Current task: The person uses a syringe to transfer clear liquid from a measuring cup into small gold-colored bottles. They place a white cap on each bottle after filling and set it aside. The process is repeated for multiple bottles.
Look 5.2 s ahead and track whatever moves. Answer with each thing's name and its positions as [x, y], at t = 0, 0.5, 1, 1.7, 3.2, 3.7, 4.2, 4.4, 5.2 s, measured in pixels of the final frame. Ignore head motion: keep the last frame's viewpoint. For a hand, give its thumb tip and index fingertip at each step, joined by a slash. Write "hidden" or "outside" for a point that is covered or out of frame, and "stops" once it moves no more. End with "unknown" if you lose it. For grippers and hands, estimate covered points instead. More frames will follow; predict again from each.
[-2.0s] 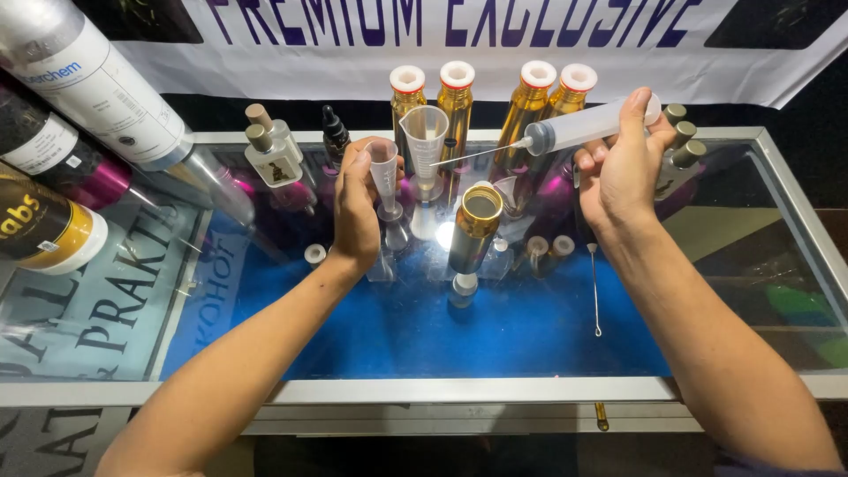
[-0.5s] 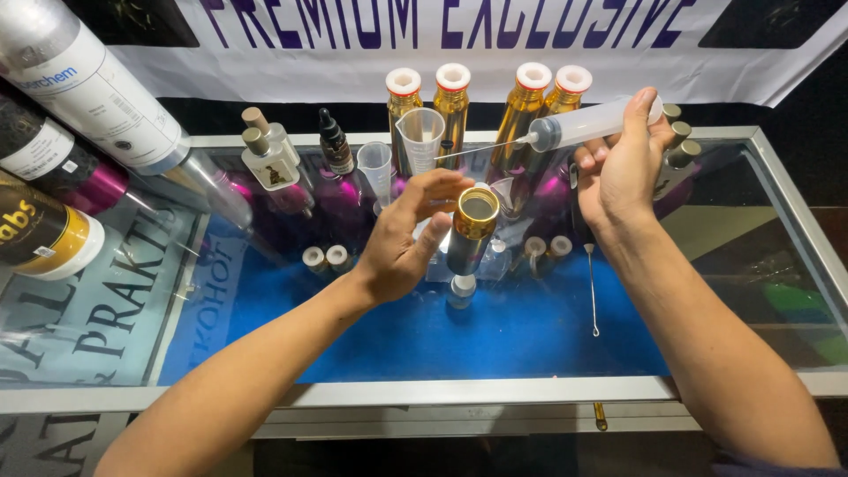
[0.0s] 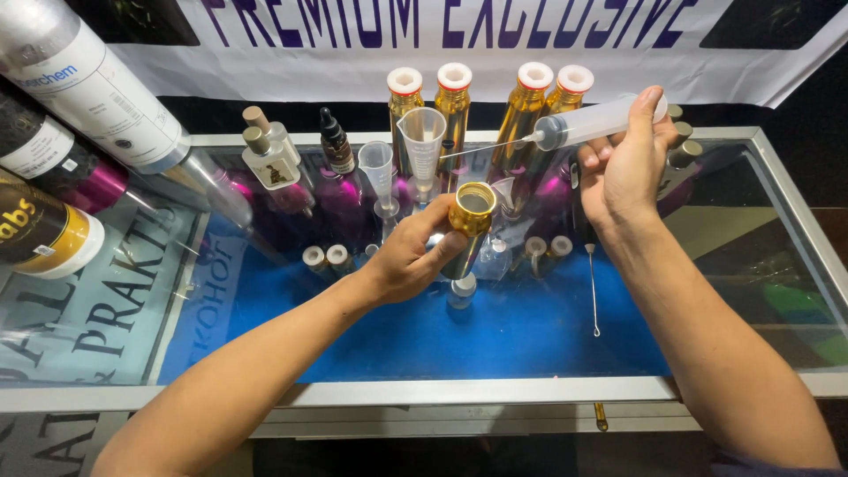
clear plastic syringe with long needle: [587, 123] [599, 122] [600, 136] [597, 138] [596, 138] [609, 136] [564, 201] [556, 237] [556, 254]
gold metal bottle with purple sticker: [465, 233] [432, 247] [437, 263] [439, 268] [436, 267] [436, 268] [457, 244] [462, 241] [467, 243]
left hand: [464, 233]/[483, 201] [435, 211]/[466, 235] [445, 225]/[474, 265] [452, 232]/[476, 268] [445, 232]/[474, 270] [445, 232]/[474, 269] [444, 227]/[483, 209] [450, 230]/[484, 210] [451, 240]/[484, 209]
right hand: [660, 89]/[649, 102] [672, 87]/[649, 104] [671, 83]/[652, 96] [663, 81]/[652, 94] [659, 83]/[648, 99] [680, 83]/[653, 98] [538, 132]/[556, 112] [512, 174]/[527, 153] [517, 191]/[536, 172]

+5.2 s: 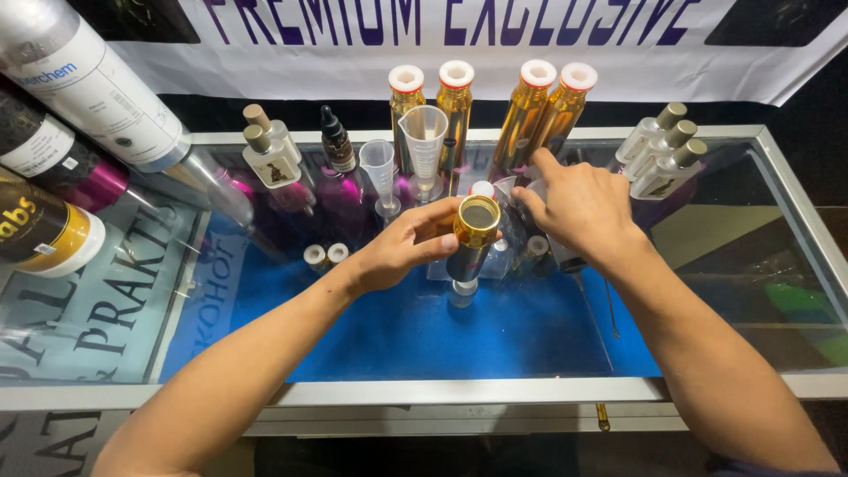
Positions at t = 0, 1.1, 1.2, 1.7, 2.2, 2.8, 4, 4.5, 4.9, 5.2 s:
white bottle cap with red rim: [482, 189] [497, 164] [505, 160] [488, 197] [484, 204] stops
left hand: [456, 238]/[489, 207] [471, 247]/[494, 224] [473, 247]/[496, 224] [473, 245]/[495, 227] [473, 242]/[491, 231] [476, 255]/[495, 222] [472, 259]/[492, 224] [474, 259]/[493, 225] stops
right hand: [521, 189]/[540, 170] [495, 164]/[481, 141] [511, 148]/[493, 135] [494, 219]/[491, 178] [486, 227]/[491, 189] [520, 211]/[475, 172] [485, 243]/[497, 187] [487, 237]/[491, 186] [505, 214]/[462, 186] [489, 227]/[470, 188]

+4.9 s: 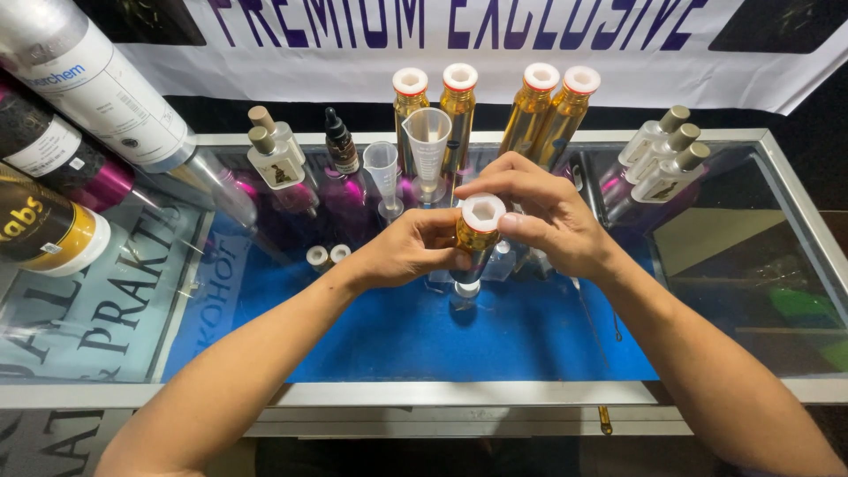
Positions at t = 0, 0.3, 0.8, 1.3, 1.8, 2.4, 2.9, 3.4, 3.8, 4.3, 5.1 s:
gold metal bottle with purple sticker: [473, 245] [473, 246] [473, 245] [472, 242] [497, 202] [491, 165] [487, 158] [488, 158] [487, 139] [489, 123] [489, 123]
white bottle cap with red rim: [484, 212] [483, 214] [483, 213] [482, 212] [523, 153] [511, 124] [499, 113] [500, 112] [497, 94] [497, 77] [497, 77]
small clear conical measuring cup: [384, 174] [384, 174] [384, 174] [384, 174] [384, 174] [384, 174] [384, 174] [384, 174] [384, 174] [384, 174] [400, 189]
left hand: [475, 264]/[496, 230] [475, 268]/[495, 229] [473, 271]/[493, 234] [474, 271]/[493, 231] [479, 255]/[488, 201] [480, 273]/[478, 262] [480, 271]/[480, 263] [477, 266]/[475, 260] [472, 260]/[456, 262] [435, 264]/[395, 278] [427, 220]/[413, 205]
right hand: [505, 218]/[462, 190] [489, 231]/[470, 192] [491, 232]/[470, 191] [474, 256]/[459, 201] [489, 211]/[488, 158] [486, 166]/[506, 121] [479, 162]/[501, 113] [474, 216]/[471, 208] [473, 208]/[471, 186] [474, 208]/[475, 174] [476, 205]/[475, 190]

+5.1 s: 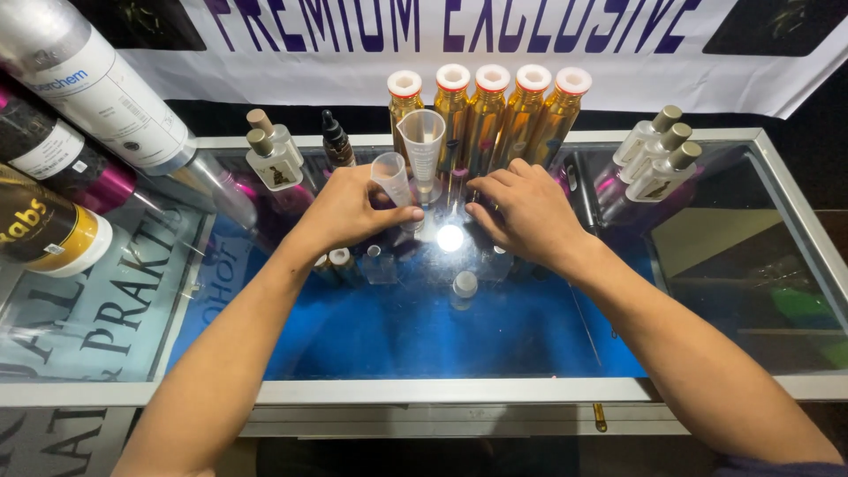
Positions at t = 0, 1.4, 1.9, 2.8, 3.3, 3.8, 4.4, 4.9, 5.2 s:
small clear conical measuring cup: [396, 187] [414, 191] [416, 184] [419, 151] [424, 154] stops
large clear conical measuring cup: [423, 151] [471, 187] stops
left hand: [424, 218]/[411, 204] [428, 226]/[424, 168] [422, 206]/[419, 163] [417, 166]/[411, 143] [418, 167]/[415, 150] stops
right hand: [473, 204]/[472, 189] [462, 217]/[464, 178] [464, 220]/[463, 182] [461, 230]/[453, 188] stops

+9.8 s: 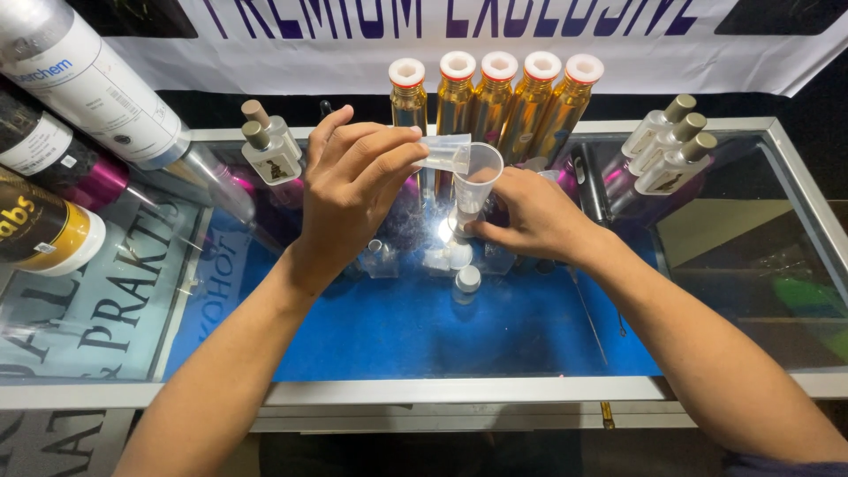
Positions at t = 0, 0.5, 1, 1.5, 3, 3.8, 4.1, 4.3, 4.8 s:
small clear conical measuring cup: [439, 152] [443, 156] [449, 157] [449, 157] [393, 159] stops
large clear conical measuring cup: [474, 184] [473, 185] [472, 186] [473, 186] [488, 172] [484, 185] [489, 178] stops
left hand: [418, 157]/[429, 145] [417, 156]/[436, 151] [426, 158]/[441, 154] [427, 162]/[442, 156] [409, 180]/[385, 144] [406, 212]/[379, 226] [420, 233]/[392, 245] stops
right hand: [465, 225]/[460, 188] [463, 226]/[460, 188] [463, 225]/[460, 186] [464, 226]/[460, 187] [473, 195]/[481, 161] [474, 203]/[476, 171] [477, 196]/[477, 161] stops

